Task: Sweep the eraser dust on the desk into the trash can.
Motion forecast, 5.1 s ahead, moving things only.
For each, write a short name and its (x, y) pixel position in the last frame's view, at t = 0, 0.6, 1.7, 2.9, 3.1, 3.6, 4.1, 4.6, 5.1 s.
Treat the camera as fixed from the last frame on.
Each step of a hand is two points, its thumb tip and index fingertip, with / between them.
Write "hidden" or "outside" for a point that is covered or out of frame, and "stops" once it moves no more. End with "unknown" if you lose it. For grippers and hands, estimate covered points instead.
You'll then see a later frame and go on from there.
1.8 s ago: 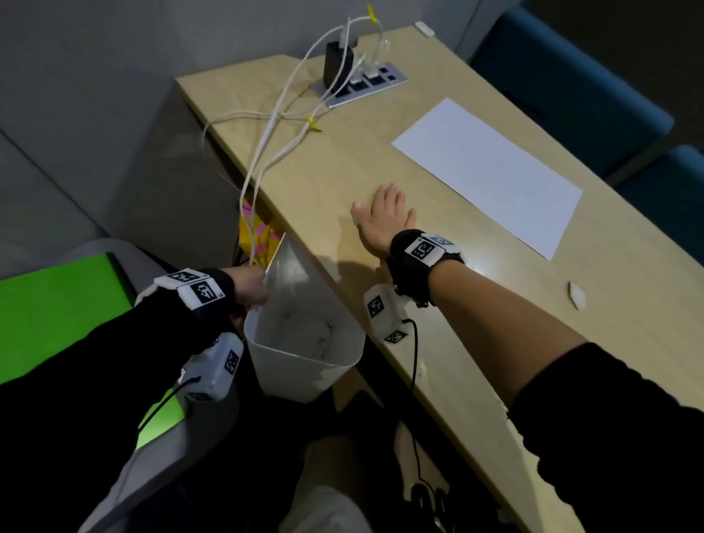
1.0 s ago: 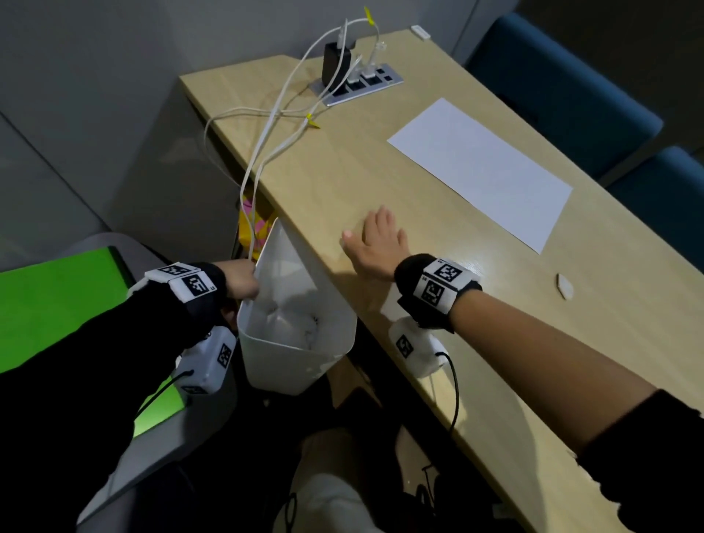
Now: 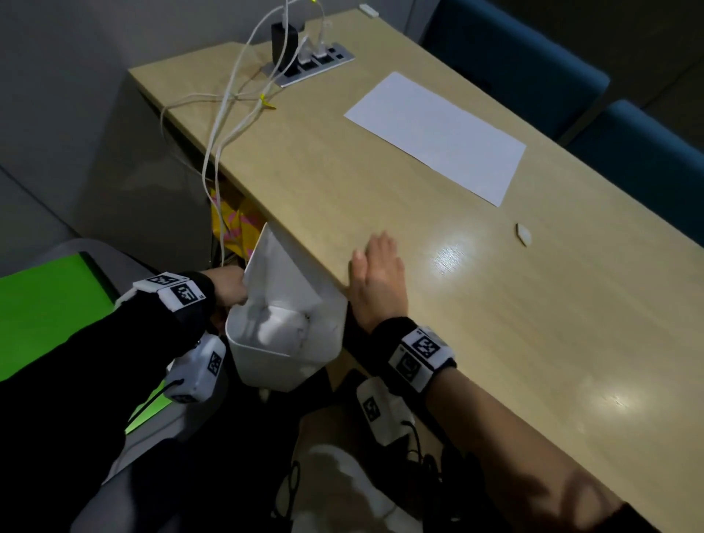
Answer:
white plastic trash can: (285, 315) (289, 327) (259, 298) (253, 270) (253, 271) (250, 270) (256, 282) (257, 306) (272, 322)
left hand: (242, 302)/(245, 309) (245, 311)/(249, 311) (223, 281)/(226, 287) (212, 257)/(211, 265) (206, 255)/(210, 262) (199, 261)/(202, 272) (206, 270)/(211, 282) (217, 290)/(224, 297) (231, 301)/(235, 306)
right hand: (359, 253)/(373, 234) (376, 276)/(397, 256) (263, 230)/(281, 215) (248, 212)/(240, 182) (252, 235)/(244, 212) (226, 187)/(235, 159) (268, 241)/(260, 230) (261, 287)/(271, 252) (295, 268)/(299, 245)

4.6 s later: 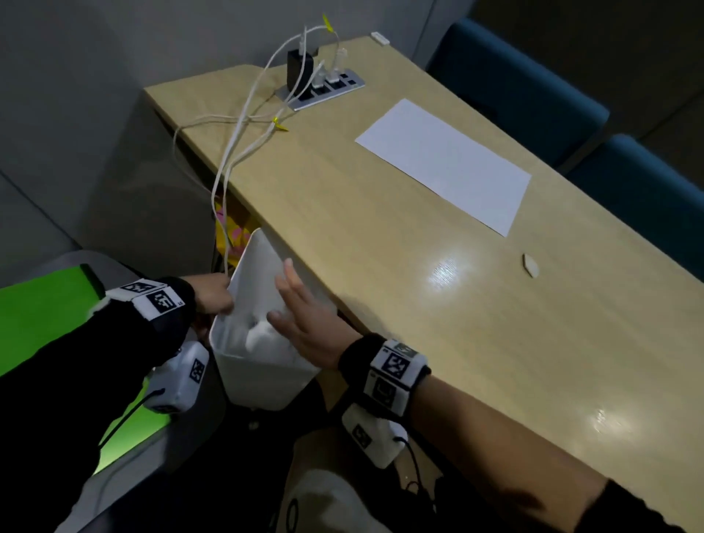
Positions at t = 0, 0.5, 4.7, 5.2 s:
white plastic trash can: (262, 330) (277, 346) hidden (306, 375)
left hand: (223, 313)/(229, 320) (236, 324)/(240, 329) unknown
right hand: (269, 314)/(280, 277) (306, 296)/(309, 271) unknown

